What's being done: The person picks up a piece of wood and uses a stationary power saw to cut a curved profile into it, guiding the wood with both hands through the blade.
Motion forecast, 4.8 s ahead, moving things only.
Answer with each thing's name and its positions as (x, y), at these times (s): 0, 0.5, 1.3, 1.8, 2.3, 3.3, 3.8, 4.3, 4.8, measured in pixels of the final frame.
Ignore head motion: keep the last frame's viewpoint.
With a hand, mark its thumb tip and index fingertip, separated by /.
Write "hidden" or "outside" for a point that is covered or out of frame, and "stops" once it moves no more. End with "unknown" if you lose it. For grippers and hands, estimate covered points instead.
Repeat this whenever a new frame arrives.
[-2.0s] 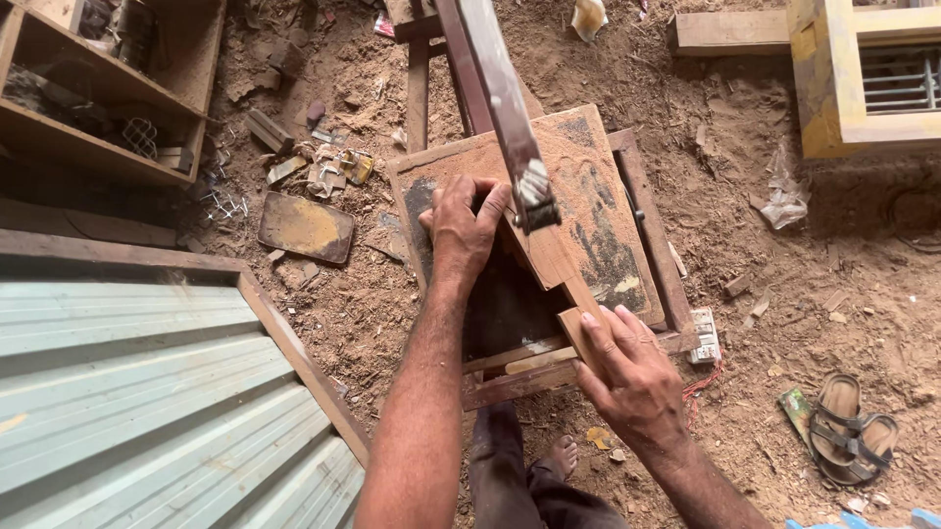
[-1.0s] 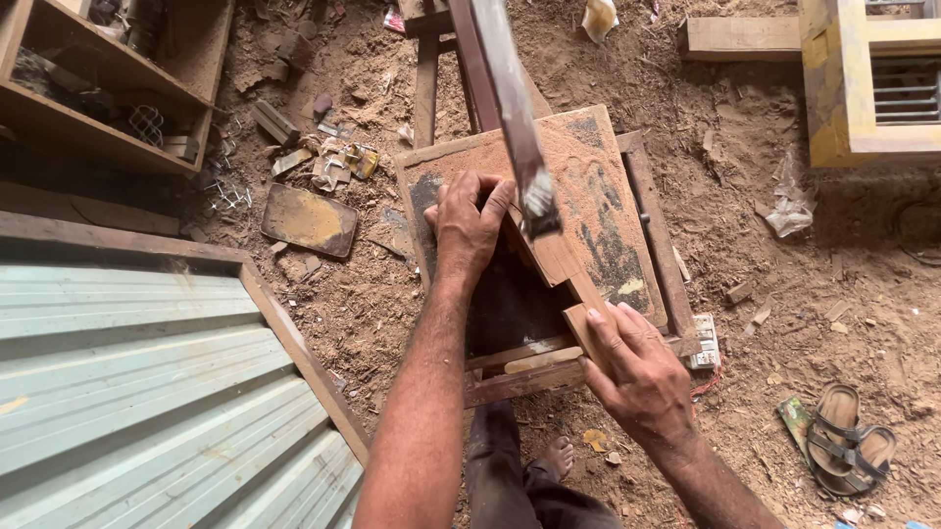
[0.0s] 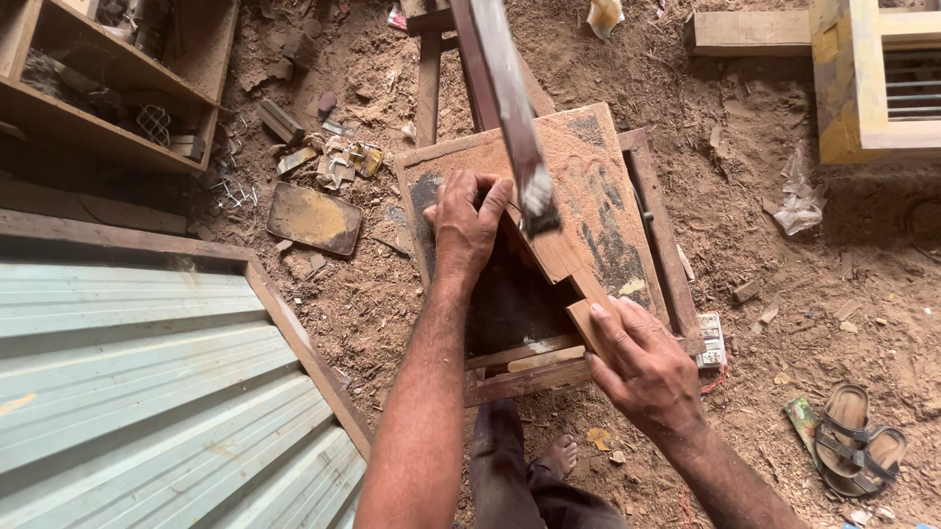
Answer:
right hand: (590, 356)/(600, 308) (592, 356)/(602, 305) (593, 353)/(601, 301) (595, 351)/(603, 301) (597, 349)/(605, 300) (612, 338)/(617, 289) stops

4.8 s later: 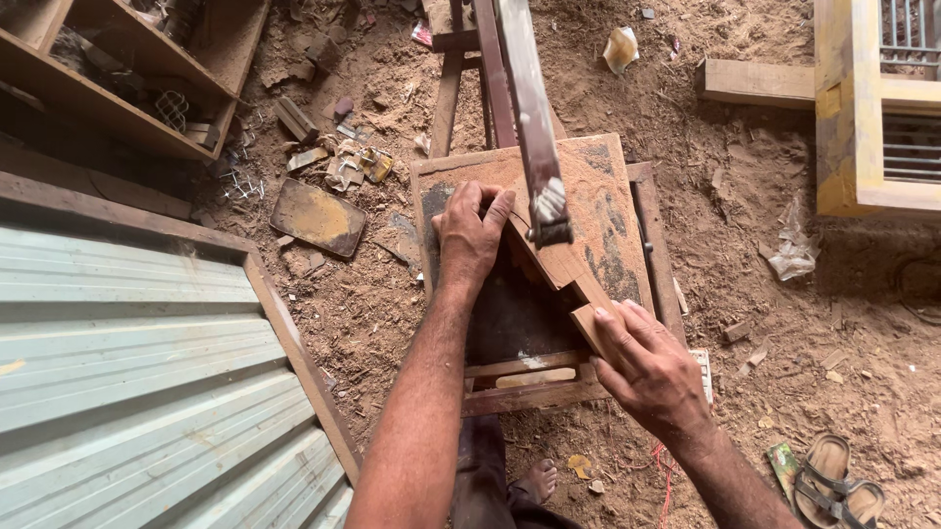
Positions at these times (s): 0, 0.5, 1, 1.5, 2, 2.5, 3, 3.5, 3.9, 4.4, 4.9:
right hand: (598, 360)/(605, 313) (593, 361)/(603, 314) (583, 362)/(597, 315) (584, 361)/(597, 312) (588, 366)/(594, 321) (578, 363)/(589, 316) stops

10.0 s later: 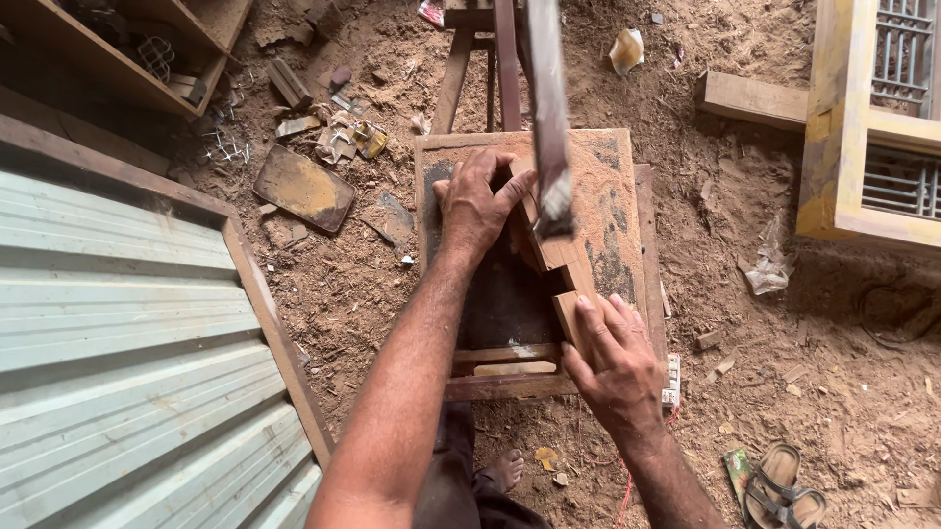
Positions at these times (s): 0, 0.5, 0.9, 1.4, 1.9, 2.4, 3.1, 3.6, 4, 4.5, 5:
right hand: (569, 348)/(589, 299) (565, 348)/(587, 301) (565, 347)/(585, 300) (564, 346)/(583, 299) (561, 345)/(582, 299) (560, 346)/(582, 299) (558, 345)/(580, 300) (556, 343)/(577, 299) (552, 344)/(575, 300) stops

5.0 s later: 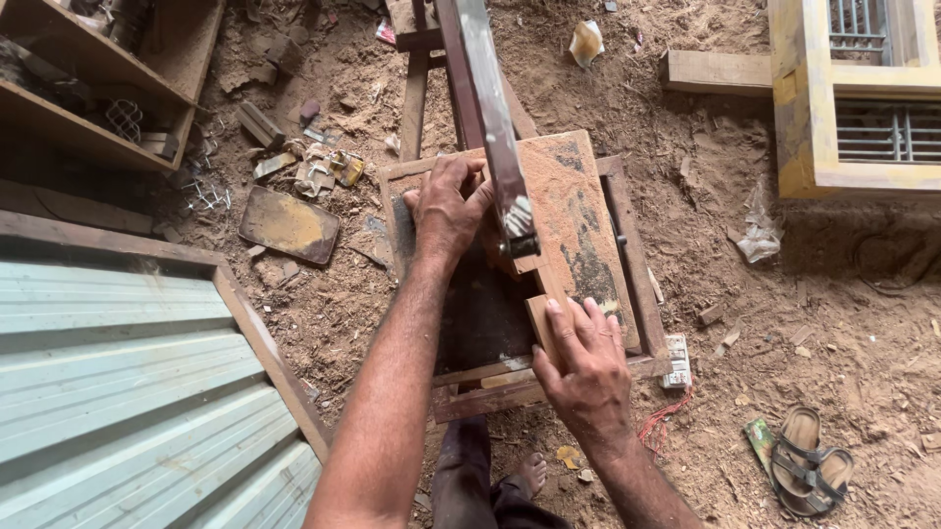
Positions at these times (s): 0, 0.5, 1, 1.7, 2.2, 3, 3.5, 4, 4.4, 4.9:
right hand: (540, 349)/(556, 304) (540, 352)/(558, 306) (533, 351)/(552, 306) (527, 352)/(546, 307) (528, 350)/(547, 305) (527, 348)/(547, 305) (524, 347)/(546, 303) (521, 348)/(545, 305) (519, 347)/(543, 304) (528, 347)/(547, 304)

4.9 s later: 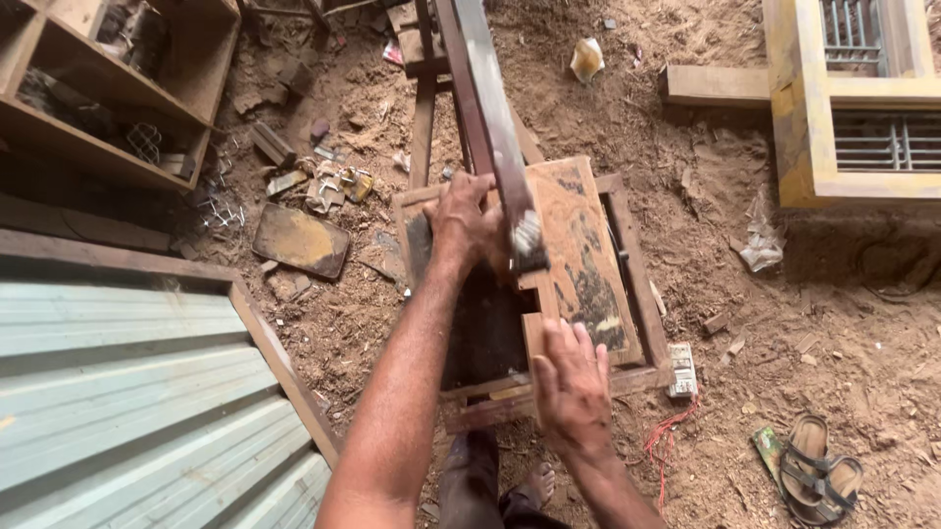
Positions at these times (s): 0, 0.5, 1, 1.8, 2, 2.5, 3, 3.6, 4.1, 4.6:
notched wooden piece: (537, 279) (548, 314) (549, 320) (545, 298) (547, 298) (545, 297) (544, 298) stops
left hand: (498, 210)/(499, 192) (516, 222)/(510, 203) (487, 289)/(471, 259) (571, 394)/(518, 353) (571, 393)/(519, 354) (571, 391)/(520, 351) (571, 391)/(520, 353) (563, 393)/(516, 352) stops
right hand: (535, 361)/(553, 319) (542, 241)/(546, 192) (539, 253)/(538, 202) (544, 210)/(531, 176) (542, 210)/(534, 177) (540, 205)/(531, 175) (539, 209)/(532, 175) (536, 209)/(527, 182) (534, 209)/(527, 184) (536, 212)/(531, 189)

